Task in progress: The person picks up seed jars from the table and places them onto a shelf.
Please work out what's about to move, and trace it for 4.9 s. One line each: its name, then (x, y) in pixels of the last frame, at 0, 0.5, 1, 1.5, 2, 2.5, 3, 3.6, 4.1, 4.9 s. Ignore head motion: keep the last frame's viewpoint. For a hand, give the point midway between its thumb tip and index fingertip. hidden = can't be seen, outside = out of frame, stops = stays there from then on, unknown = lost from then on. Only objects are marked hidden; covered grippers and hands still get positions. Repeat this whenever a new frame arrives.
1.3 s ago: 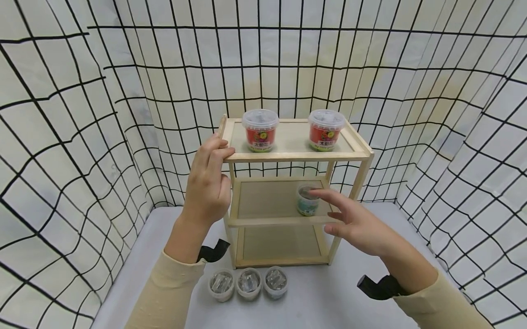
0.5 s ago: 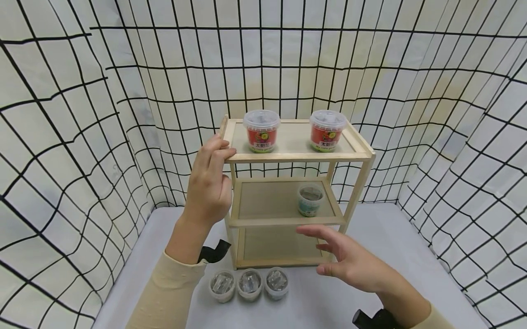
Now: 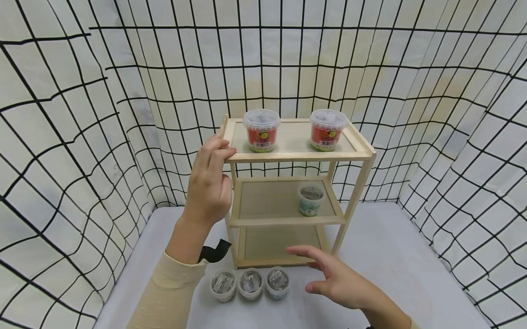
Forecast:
clear seed jar with blue label: (278, 282) (278, 282) (278, 282) (278, 282) (279, 281) (280, 277) (282, 273) (282, 260) (278, 243) (269, 221)
right hand: (288, 269) (276, 277) (270, 277) (263, 278) (264, 276) (267, 274) (270, 267) (271, 255) (267, 237) (257, 215)

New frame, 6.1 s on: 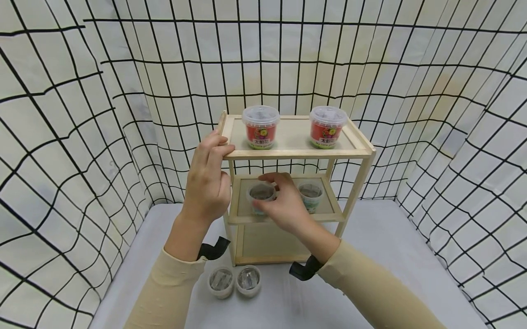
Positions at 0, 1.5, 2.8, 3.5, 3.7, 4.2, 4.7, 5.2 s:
right hand: (246, 190) (249, 186) (244, 187) (244, 186) (244, 187) (246, 184) (250, 183) (253, 207)

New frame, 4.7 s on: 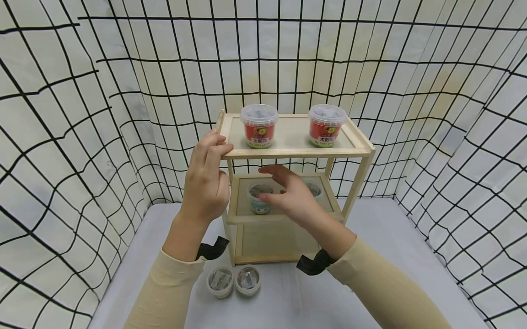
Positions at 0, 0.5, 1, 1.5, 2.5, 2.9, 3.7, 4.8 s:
right hand: (249, 182) (251, 206) (242, 251) (239, 278) (243, 278) (254, 274) (288, 260) (347, 163)

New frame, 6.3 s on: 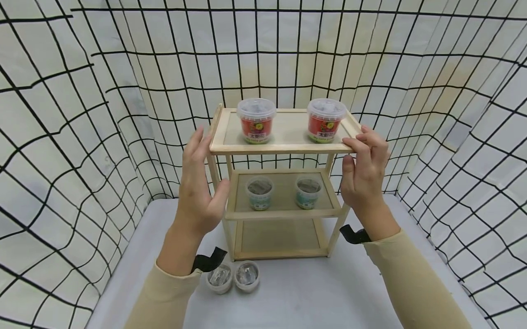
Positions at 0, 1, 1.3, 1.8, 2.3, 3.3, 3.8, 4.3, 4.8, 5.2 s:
small clear seed jar: (219, 279) (219, 279) (219, 279) (219, 279) (221, 276) (219, 275) (222, 271) (225, 267) (230, 260) (241, 255)
left hand: (208, 159) (194, 225) (195, 243) (204, 264) (205, 274) (208, 270) (210, 266) (213, 263) (219, 257) (231, 253)

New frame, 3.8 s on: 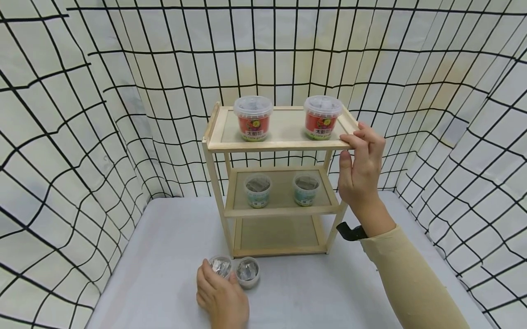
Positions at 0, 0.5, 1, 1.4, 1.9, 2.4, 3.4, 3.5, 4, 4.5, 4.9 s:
small clear seed jar: (221, 269) (223, 265) (229, 257) (240, 252) (254, 245) (263, 240) (265, 231) stops
left hand: (210, 264) (212, 261) (218, 255) (230, 251) (244, 243) (252, 237) (255, 226) stops

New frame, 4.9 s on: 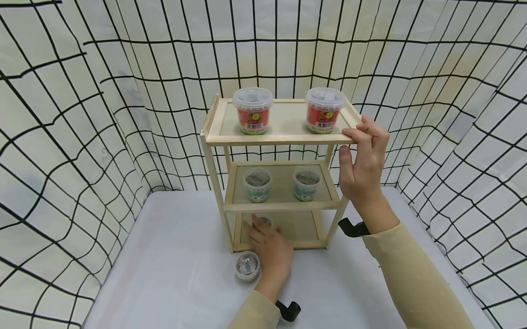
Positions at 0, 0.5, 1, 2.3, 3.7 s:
small clear seed jar: (247, 266) (247, 266) hidden (250, 262) (290, 237)
left hand: (255, 220) (258, 227) (244, 239) (240, 255) (280, 232)

